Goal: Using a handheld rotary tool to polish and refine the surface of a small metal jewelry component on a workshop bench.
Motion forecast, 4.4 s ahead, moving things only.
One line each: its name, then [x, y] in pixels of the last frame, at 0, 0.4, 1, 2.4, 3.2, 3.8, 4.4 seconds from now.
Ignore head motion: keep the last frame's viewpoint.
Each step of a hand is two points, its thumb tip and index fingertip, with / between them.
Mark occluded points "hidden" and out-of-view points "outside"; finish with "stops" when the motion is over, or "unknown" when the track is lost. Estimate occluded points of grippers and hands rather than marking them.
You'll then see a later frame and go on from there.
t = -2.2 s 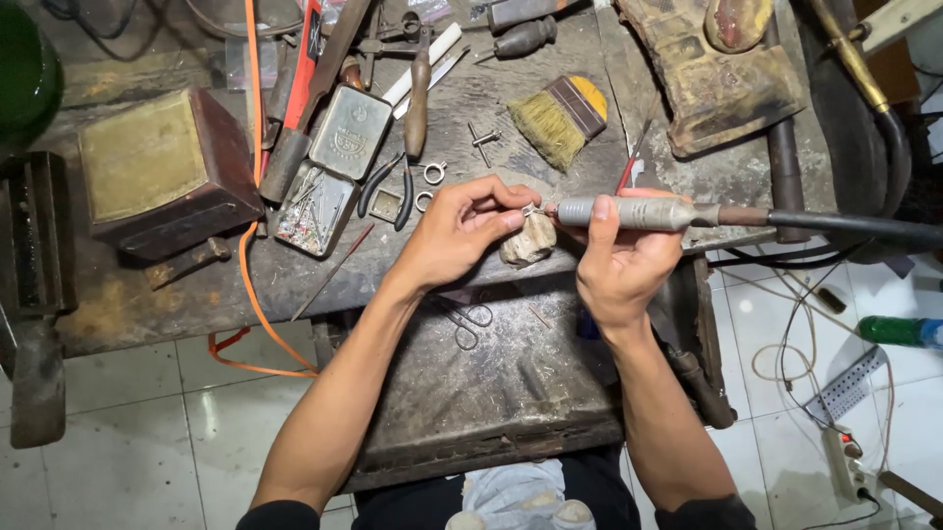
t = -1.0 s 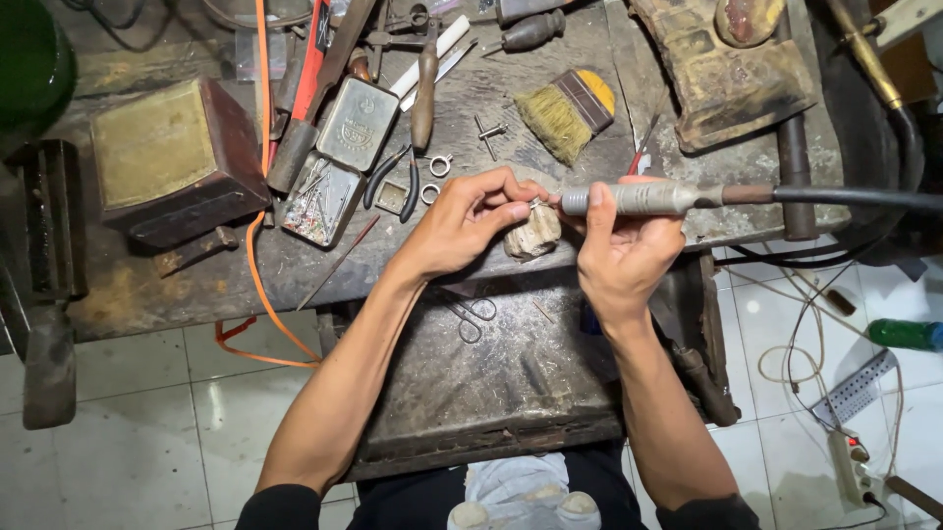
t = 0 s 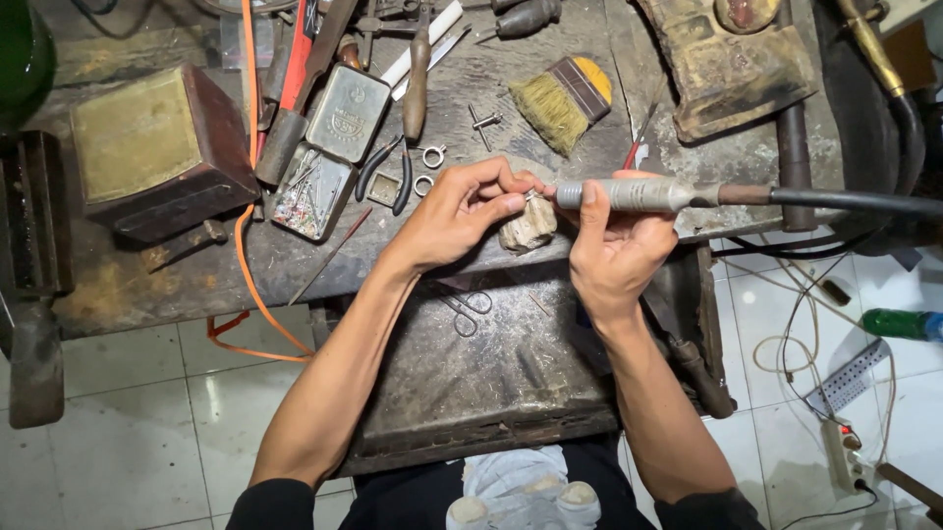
silver rotary tool handpiece: [631, 194] [631, 197] [640, 193] [630, 190] [671, 158] outside [608, 87]
right hand: [586, 187]/[611, 184] [585, 189]/[607, 186] [607, 169]/[619, 164] [593, 180]/[612, 177] [644, 135]/[651, 136] outside/[481, 11] [570, 83]/[586, 71]

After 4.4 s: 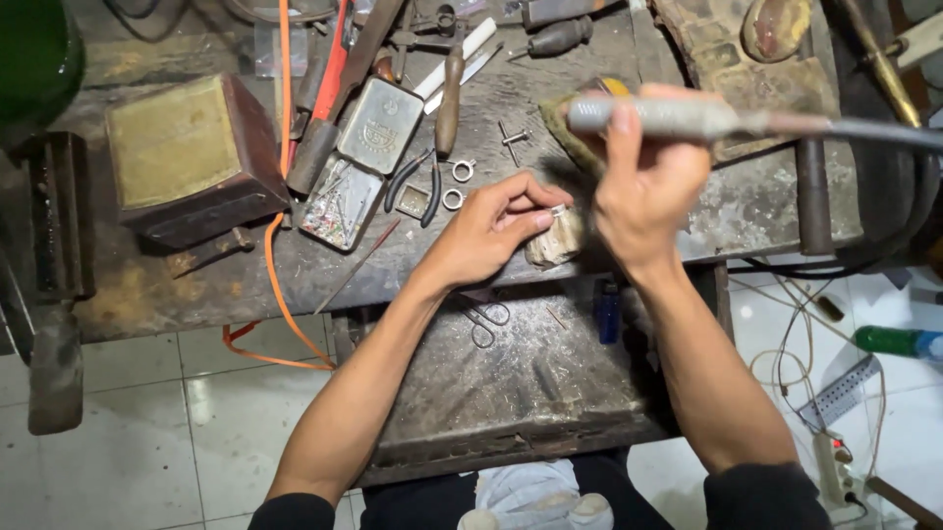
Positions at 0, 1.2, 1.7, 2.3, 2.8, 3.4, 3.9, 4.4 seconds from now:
silver rotary tool handpiece: [657, 118] [661, 208] [661, 212] [658, 218] [670, 224] [663, 226] [653, 224] [650, 223]
right hand: [619, 112]/[635, 101] [636, 191]/[650, 193] [622, 199]/[639, 198] [610, 208]/[629, 211] [623, 207]/[642, 210] [620, 208]/[640, 210] [607, 207]/[630, 209] [604, 208]/[627, 209]

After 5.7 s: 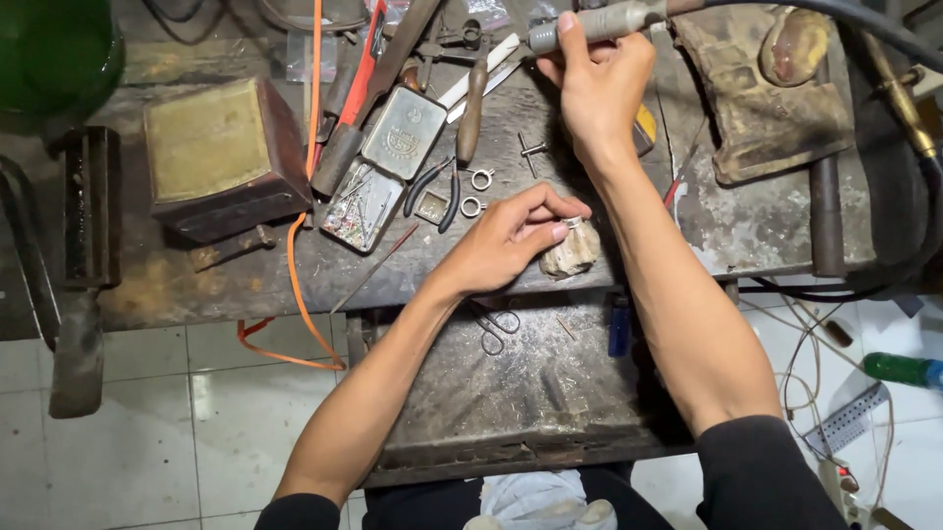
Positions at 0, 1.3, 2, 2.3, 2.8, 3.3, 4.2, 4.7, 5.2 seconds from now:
silver rotary tool handpiece: [592, 26] [697, 237] [686, 239] [682, 240] stops
right hand: [564, 11]/[567, 62] [668, 216]/[678, 213] [658, 220]/[670, 219] [651, 217]/[667, 219] [628, 225]/[647, 226] [654, 221]/[667, 223] [648, 220]/[664, 224] [642, 222]/[659, 227] [637, 223]/[653, 226]

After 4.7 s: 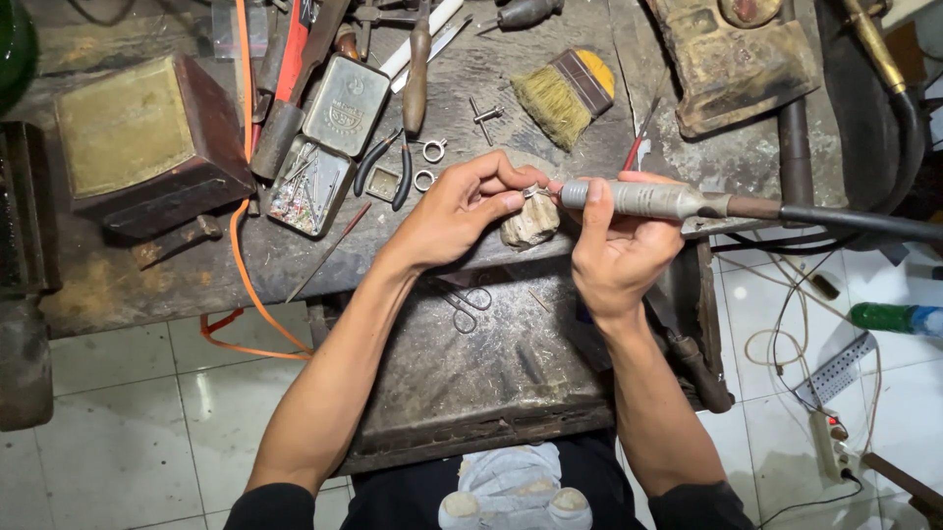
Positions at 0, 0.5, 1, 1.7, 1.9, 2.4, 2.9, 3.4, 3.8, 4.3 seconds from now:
silver rotary tool handpiece: [637, 199] [633, 197] [632, 196] [630, 197] [634, 197] [642, 205] [638, 212] [631, 216] [626, 217] [619, 211]
right hand: [595, 180]/[613, 186] [589, 182]/[607, 185] [590, 182]/[607, 178] [592, 183]/[610, 179] [596, 181]/[612, 177] [608, 181]/[619, 181] [599, 186]/[614, 184] [583, 191]/[602, 191] [571, 200]/[598, 197] [569, 195]/[596, 194]

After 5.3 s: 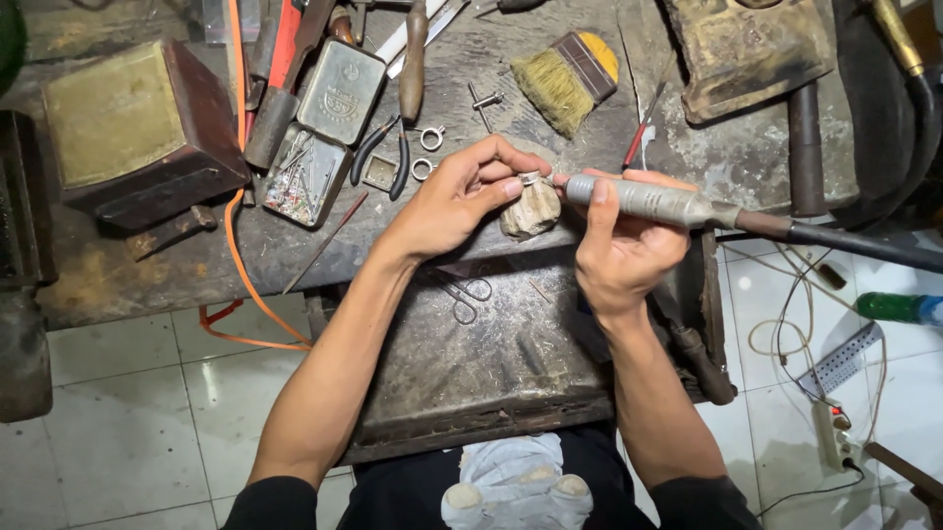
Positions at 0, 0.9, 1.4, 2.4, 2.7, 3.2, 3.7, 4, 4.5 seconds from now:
silver rotary tool handpiece: [641, 200] [616, 199] [621, 194] [632, 193] [629, 194] [626, 197] [619, 189] [621, 190] [635, 196]
right hand: [592, 175]/[610, 178] [567, 185]/[622, 187] [573, 188]/[609, 183] [587, 176]/[611, 173] [581, 175]/[610, 171] [580, 179]/[605, 175] [566, 176]/[595, 172] [570, 178]/[598, 176] [583, 173]/[608, 175]

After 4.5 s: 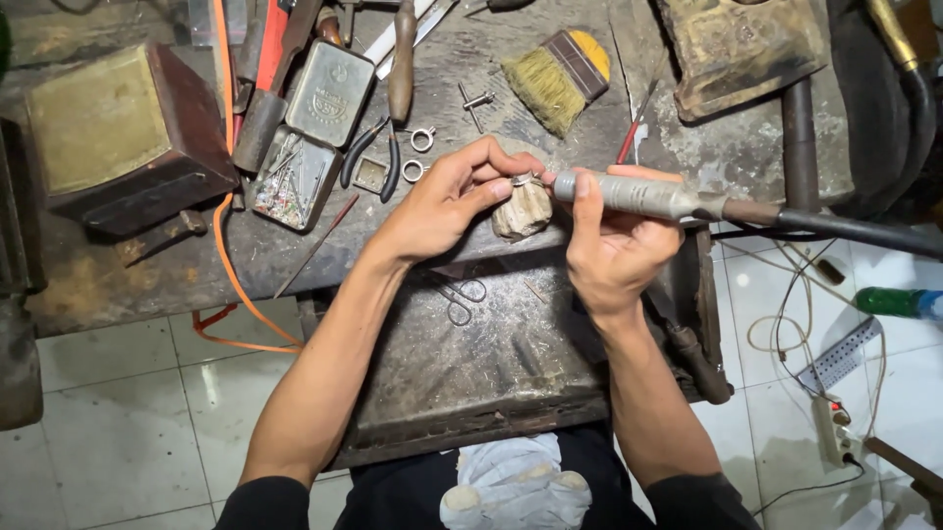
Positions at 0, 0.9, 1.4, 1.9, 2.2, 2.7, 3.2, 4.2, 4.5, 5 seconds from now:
silver rotary tool handpiece: [628, 196] [613, 194] [625, 192] [626, 192] [644, 198] [647, 204] [651, 206] [657, 179] stops
small silver ring: [522, 180] [523, 181] [523, 180] [523, 180] [518, 178] [514, 168] [505, 161] [489, 150] [499, 163] [496, 170]
left hand: [513, 187]/[526, 173] [517, 189]/[528, 175] [517, 186]/[528, 174] [516, 189]/[526, 174] [516, 195]/[525, 150] [514, 190]/[517, 136] [492, 155]/[507, 131] [495, 161]/[488, 120] [506, 175]/[496, 117] [498, 175]/[503, 162]
right hand: [575, 173]/[600, 174] [558, 184]/[586, 182] [577, 172]/[601, 175] [586, 172]/[605, 174] [599, 171]/[615, 170] [613, 176]/[630, 175] [616, 177]/[631, 176] [636, 160]/[674, 158] [642, 161]/[680, 156] [638, 164]/[682, 157]

